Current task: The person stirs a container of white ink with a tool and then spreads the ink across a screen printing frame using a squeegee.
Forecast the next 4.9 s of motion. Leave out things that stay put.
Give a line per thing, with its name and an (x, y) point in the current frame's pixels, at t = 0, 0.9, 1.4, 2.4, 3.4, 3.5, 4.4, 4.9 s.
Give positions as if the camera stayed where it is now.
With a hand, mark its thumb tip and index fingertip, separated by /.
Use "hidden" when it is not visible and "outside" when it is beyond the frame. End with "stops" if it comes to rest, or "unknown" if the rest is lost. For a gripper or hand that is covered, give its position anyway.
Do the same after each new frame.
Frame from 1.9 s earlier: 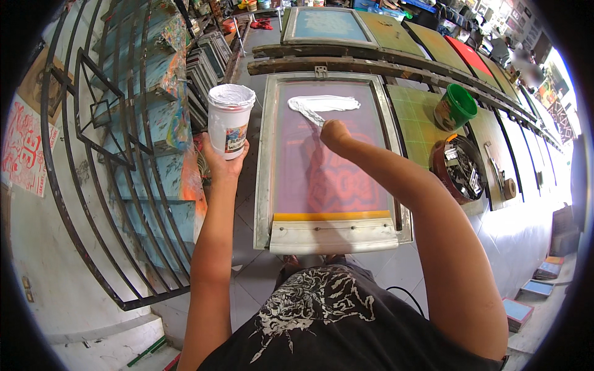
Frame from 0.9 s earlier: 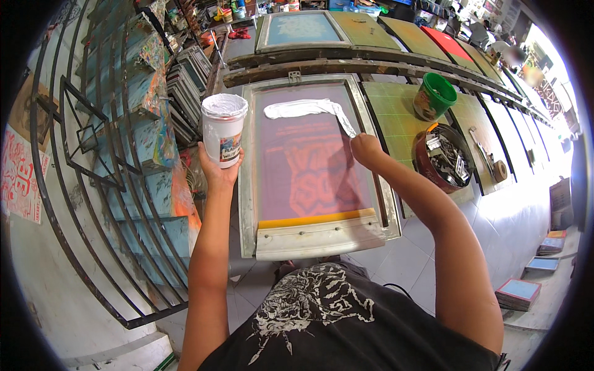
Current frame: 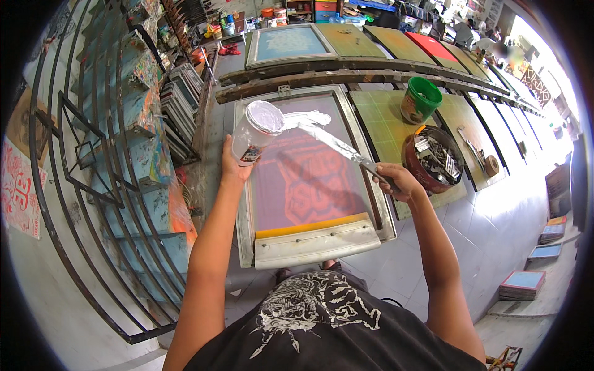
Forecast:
white ink tub: (256, 132) (260, 143) (231, 160) (142, 244) (159, 93) (163, 84) (208, 29) (226, 17)
long ink spatula: (345, 151) (340, 141) (194, 149) (114, 256) (159, 101) (158, 97) (198, 35) (218, 21)
left hand: (225, 135)/(245, 133) (230, 145)/(245, 144) (210, 168)/(232, 154) (149, 252)/(160, 239) (169, 112)/(170, 106) (173, 99)/(176, 97) (214, 37)/(212, 36) (231, 21)/(229, 21)
right hand: (379, 167)/(371, 171) (370, 150)/(363, 150) (155, 173)/(189, 124) (164, 272)/(166, 236) (168, 117)/(177, 102) (172, 106)/(180, 92) (215, 45)/(223, 41) (246, 29)/(251, 29)

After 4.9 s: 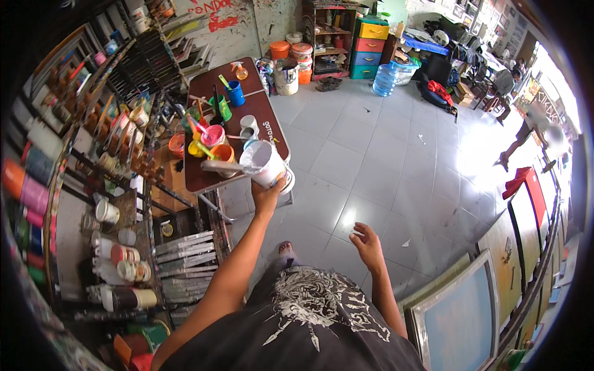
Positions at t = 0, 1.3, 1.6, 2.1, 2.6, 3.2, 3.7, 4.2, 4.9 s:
white ink tub: (267, 167) (250, 81) (244, 82) (245, 78) (245, 78) (245, 78) hidden hidden hidden
long ink spatula: (236, 168) (251, 86) (252, 84) (251, 60) (251, 60) (251, 60) hidden hidden hidden
left hand: (284, 177)/(269, 165) (261, 90)/(247, 95) (256, 89)/(240, 98) (281, 80)/(270, 78) (388, 118)/(358, 129) (416, 166)/(384, 201) outside unknown
right hand: (351, 236)/(356, 224) (362, 100)/(363, 99) (350, 84)/(349, 82) (293, 65)/(288, 72) (308, 106)/(302, 122) (313, 180)/(314, 189) (225, 337)/(222, 341) outside outside

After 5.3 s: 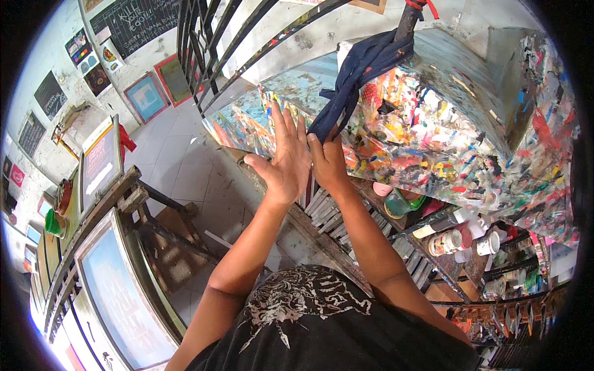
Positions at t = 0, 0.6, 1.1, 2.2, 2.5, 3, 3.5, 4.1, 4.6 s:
dark blue rag: (345, 93) (350, 101) (350, 115) hidden hidden hidden hidden hidden hidden
left hand: (235, 163)/(276, 104) (221, 148)/(277, 98) (226, 169)/(256, 118) (148, 127)/(151, 131) (142, 131)/(145, 136) (132, 130)/(132, 138) (129, 128)/(133, 135) (133, 126)/(138, 132) (135, 120)/(139, 125)
right hand: (309, 137)/(317, 125) (326, 150)/(322, 136) (339, 163)/(338, 154) (175, 92)/(176, 98) (149, 96)/(150, 102) (130, 112)/(132, 116) (100, 131)/(93, 134) (90, 148)/(90, 150) (89, 149)/(88, 151)

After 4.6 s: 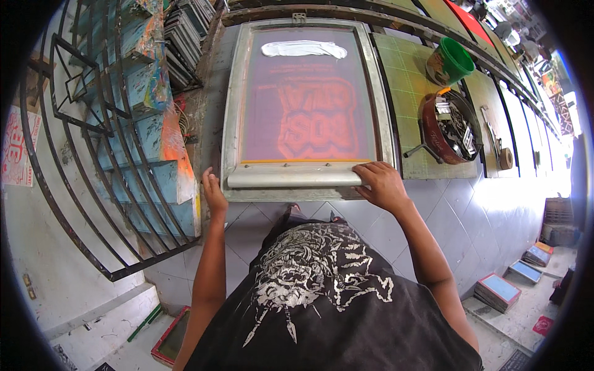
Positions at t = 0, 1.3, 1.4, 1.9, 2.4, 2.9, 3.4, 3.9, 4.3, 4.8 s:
aluminium squeegee with orange blade: (297, 175) (304, 35) (307, 34) (309, 34) (307, 34) (301, 37) (301, 35) (302, 45) (305, 61) (307, 135)
left hand: (209, 176)/(212, 169) (256, 40)/(257, 34) (262, 41)/(263, 35) (261, 39)/(264, 33) (259, 38)/(262, 31) (253, 39)/(256, 32) (249, 30)/(253, 25) (256, 48)/(259, 42) (254, 68)/(260, 61) (246, 150)/(256, 136)
right hand: (358, 188)/(356, 169) (356, 43)/(356, 35) (355, 40)/(355, 32) (354, 41)/(353, 31) (352, 40)/(352, 33) (344, 44)/(345, 36) (344, 46)/(346, 40) (345, 49)/(346, 43) (351, 64)/(350, 58) (369, 142)/(365, 136)

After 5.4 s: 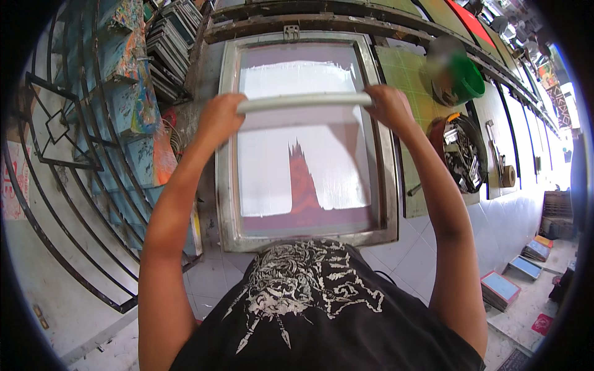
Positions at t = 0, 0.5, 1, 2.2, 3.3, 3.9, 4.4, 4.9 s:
aluminium squeegee with orange blade: (304, 102) (298, 72) (307, 157) (301, 84) (302, 107) (312, 213) (311, 227) (308, 172)
left hand: (239, 117)/(246, 106) (243, 82)/(251, 75) (242, 170)/(251, 156) (246, 96)/(252, 87) (244, 115)/(250, 108) (248, 223)/(255, 211) (243, 239)/(252, 220) (245, 186)/(254, 169)
right hand: (368, 107)/(365, 98) (353, 76)/(347, 69) (369, 156)/(362, 150) (355, 85)/(348, 79) (359, 107)/(353, 101) (373, 210)/(368, 204) (373, 224)/(367, 216) (361, 177)/(362, 160)

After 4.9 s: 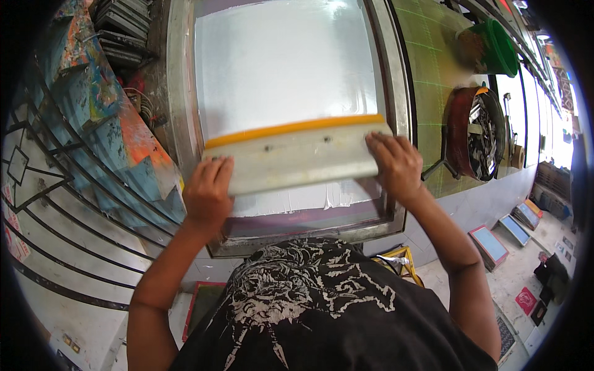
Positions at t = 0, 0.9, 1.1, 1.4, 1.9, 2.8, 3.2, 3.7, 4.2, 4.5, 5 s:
aluminium squeegee with orange blade: (299, 155) (280, 11) (277, 13) (285, 48) (306, 229) (287, 49) (280, 4) (290, 93) (308, 232) (306, 220) (304, 212)
left hand: (220, 179)/(229, 157) (204, 37)/(209, 25) (201, 34)/(207, 23) (204, 70)/(214, 49) (230, 243)/(237, 227) (192, 82)/(201, 63) (202, 29)/(210, 15) (210, 119)/(217, 98) (240, 247)/(245, 235) (233, 234)/(239, 221) (231, 227)/(235, 216)
right hand: (367, 157)/(371, 137) (357, 19)/(353, 5) (353, 18)/(351, 3) (369, 50)/(361, 36) (386, 220)/(379, 213) (378, 56)/(373, 43) (353, 9)/outside (372, 90)/(367, 80) (378, 221)/(375, 215) (377, 210)/(376, 205) (376, 208)/(376, 200)

